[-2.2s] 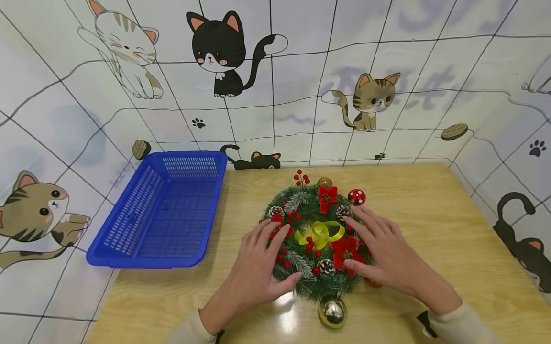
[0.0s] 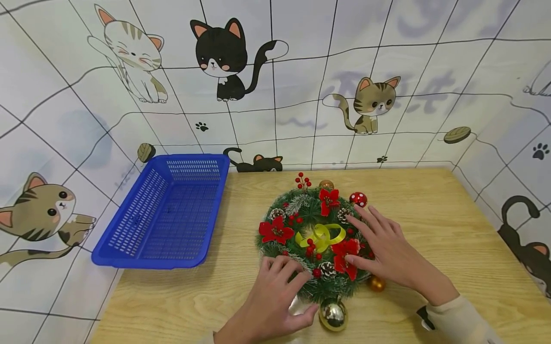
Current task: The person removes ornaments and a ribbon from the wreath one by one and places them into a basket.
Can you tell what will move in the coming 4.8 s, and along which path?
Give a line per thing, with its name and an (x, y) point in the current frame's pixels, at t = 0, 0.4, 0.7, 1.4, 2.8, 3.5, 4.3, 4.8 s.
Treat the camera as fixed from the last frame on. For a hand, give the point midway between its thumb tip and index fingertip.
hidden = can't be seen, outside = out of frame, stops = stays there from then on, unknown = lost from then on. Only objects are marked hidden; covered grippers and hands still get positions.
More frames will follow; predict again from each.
left hand: (319, 293) (325, 301) (331, 307) (338, 312) (342, 316) (342, 319) (341, 314) (339, 310)

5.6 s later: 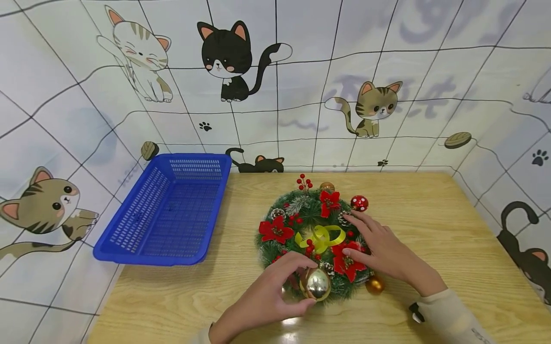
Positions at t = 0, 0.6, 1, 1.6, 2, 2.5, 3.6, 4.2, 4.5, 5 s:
large shiny pale gold ball ornament: (315, 284) (299, 270) (288, 259) (270, 244) (254, 235) (239, 231) (210, 224) (195, 227) (193, 227) (185, 228)
left hand: (321, 287) (306, 273) (295, 261) (275, 245) (261, 236) (247, 233) (215, 227) (199, 229) (197, 230) (190, 229)

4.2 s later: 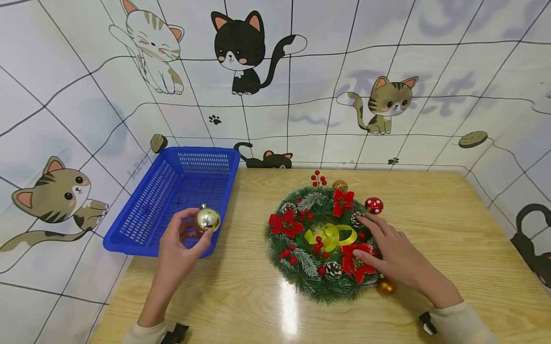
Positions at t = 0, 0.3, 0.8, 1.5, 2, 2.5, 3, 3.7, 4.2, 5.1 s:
large shiny pale gold ball ornament: (208, 221) (206, 221) (197, 222) (191, 225) (192, 228) (192, 228) (204, 232) stops
left hand: (209, 223) (207, 224) (199, 223) (194, 227) (196, 229) (197, 229) (196, 229) (198, 226) (208, 222) (219, 218)

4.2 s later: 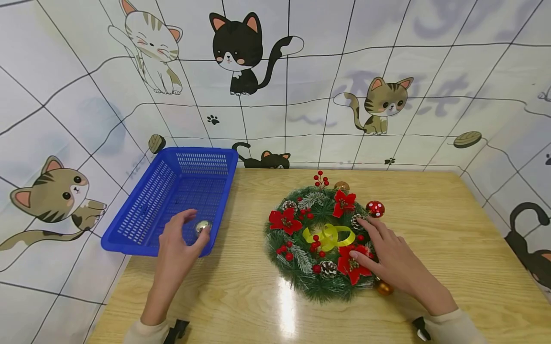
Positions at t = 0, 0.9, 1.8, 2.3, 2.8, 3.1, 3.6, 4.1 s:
left hand: (206, 221) (217, 217) (224, 221) (225, 223) (226, 223) (227, 224) stops

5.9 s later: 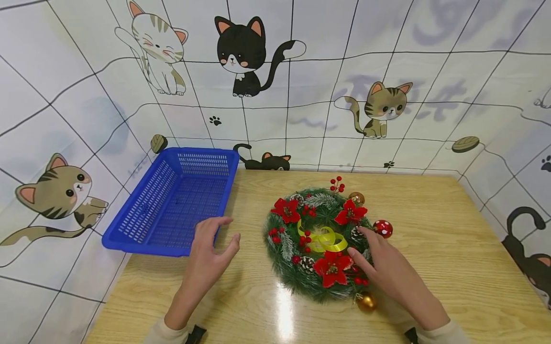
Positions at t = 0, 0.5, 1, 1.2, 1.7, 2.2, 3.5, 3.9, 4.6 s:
left hand: (239, 230) (243, 231) (249, 232) (249, 234) (255, 236) (256, 237) (268, 247) (275, 251) (285, 255)
right hand: (357, 237) (358, 238) (358, 240) (359, 241) (361, 242) (356, 244) (347, 248) (351, 247) (353, 246)

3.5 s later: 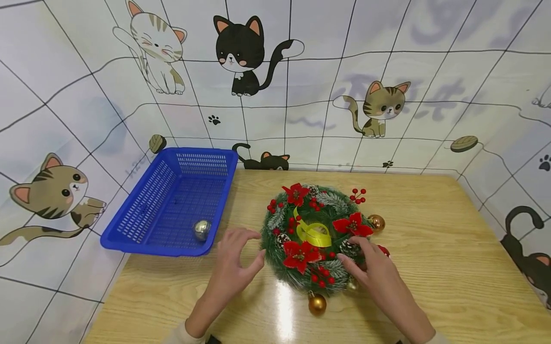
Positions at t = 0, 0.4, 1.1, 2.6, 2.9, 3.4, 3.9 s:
left hand: (267, 246) (275, 250) (285, 255) (314, 294) (316, 298) (322, 304) (323, 308)
right hand: (346, 247) (350, 246) (353, 245) (356, 240) stops

